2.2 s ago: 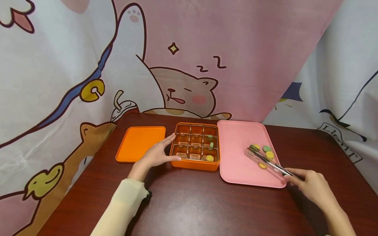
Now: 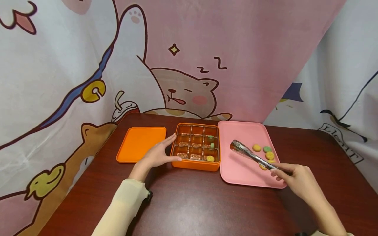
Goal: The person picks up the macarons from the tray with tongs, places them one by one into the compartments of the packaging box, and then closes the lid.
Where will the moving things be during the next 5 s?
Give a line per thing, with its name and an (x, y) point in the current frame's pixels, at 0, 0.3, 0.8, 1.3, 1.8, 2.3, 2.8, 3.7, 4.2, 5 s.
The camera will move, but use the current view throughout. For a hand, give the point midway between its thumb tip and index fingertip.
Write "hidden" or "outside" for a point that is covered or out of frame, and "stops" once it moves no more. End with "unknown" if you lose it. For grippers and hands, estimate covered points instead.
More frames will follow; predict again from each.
metal tongs: (260, 161) (253, 158) (244, 156) (231, 157) (224, 160) (221, 159) (225, 157) (239, 156) (250, 154) (267, 153)
green macaron: (236, 146) (230, 144) (220, 143) (207, 145) (200, 150) (194, 158) stops
right hand: (277, 168) (270, 166) (260, 165) (247, 165) (239, 167) (236, 166) (241, 164) (255, 163) (266, 162) (283, 162)

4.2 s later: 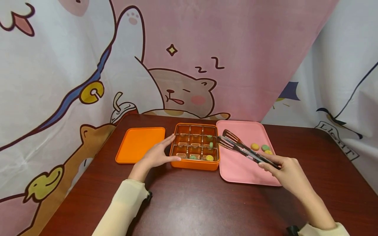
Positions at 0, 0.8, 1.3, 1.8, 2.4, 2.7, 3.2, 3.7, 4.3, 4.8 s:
metal tongs: (249, 152) (266, 152) (274, 153) (278, 156) (279, 159) (278, 159) (277, 160) (277, 160) (277, 161) (273, 159)
yellow macaron: (255, 147) (255, 147) (255, 147) (255, 147) (255, 147) (255, 147) (255, 147) (252, 143) (251, 143) (245, 144)
right hand: (264, 160) (281, 160) (289, 162) (293, 165) (294, 167) (294, 168) (294, 168) (294, 168) (294, 169) (289, 166)

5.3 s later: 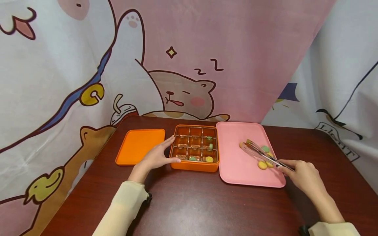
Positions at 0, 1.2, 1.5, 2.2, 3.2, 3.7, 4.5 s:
metal tongs: (268, 158) (264, 153) (261, 152) (249, 149) (230, 148) (226, 150) (239, 149)
yellow macaron: (243, 145) (238, 138) (233, 137) (223, 134) (202, 135) (200, 141) (193, 146)
right hand: (284, 165) (280, 161) (276, 159) (266, 155) (243, 154) (238, 156) (253, 156)

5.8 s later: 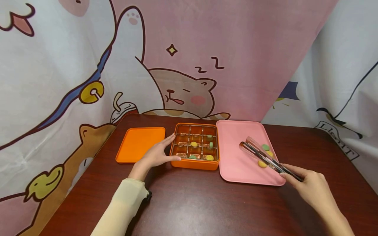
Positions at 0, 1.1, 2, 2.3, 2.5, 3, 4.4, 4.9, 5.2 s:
metal tongs: (270, 161) (291, 179) (290, 180) (289, 179) (289, 179) (288, 176) (267, 159) (255, 150) (246, 146)
yellow macaron: (262, 163) (262, 163) (264, 163) (263, 162) (263, 161) (263, 159) (244, 143) (233, 136) (225, 133)
right hand: (285, 170) (308, 187) (309, 190) (308, 189) (308, 188) (306, 186) (282, 166) (271, 157) (262, 153)

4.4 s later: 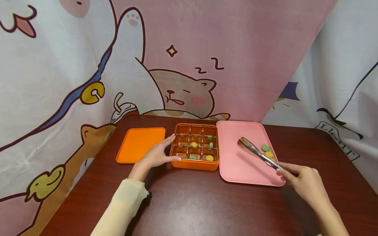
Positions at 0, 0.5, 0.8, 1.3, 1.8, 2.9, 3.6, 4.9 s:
metal tongs: (266, 159) (255, 151) (246, 146) (231, 140) (221, 138) (245, 137) (292, 154) (297, 177)
yellow macaron: (243, 144) (233, 136) (225, 133) (211, 128) (202, 127) (197, 136) stops
right hand: (282, 166) (271, 158) (262, 154) (245, 146) (234, 143) (257, 146) (306, 169) (314, 185)

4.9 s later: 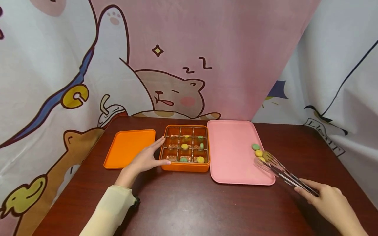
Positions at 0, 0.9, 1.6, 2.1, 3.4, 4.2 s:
metal tongs: (285, 175) (281, 178) (273, 174) (262, 167) (217, 154) (196, 155)
yellow macaron: (262, 160) (257, 163) (249, 159) (237, 153) (195, 143) (173, 147)
right hand: (302, 183) (298, 187) (288, 182) (276, 175) (232, 161) (211, 161)

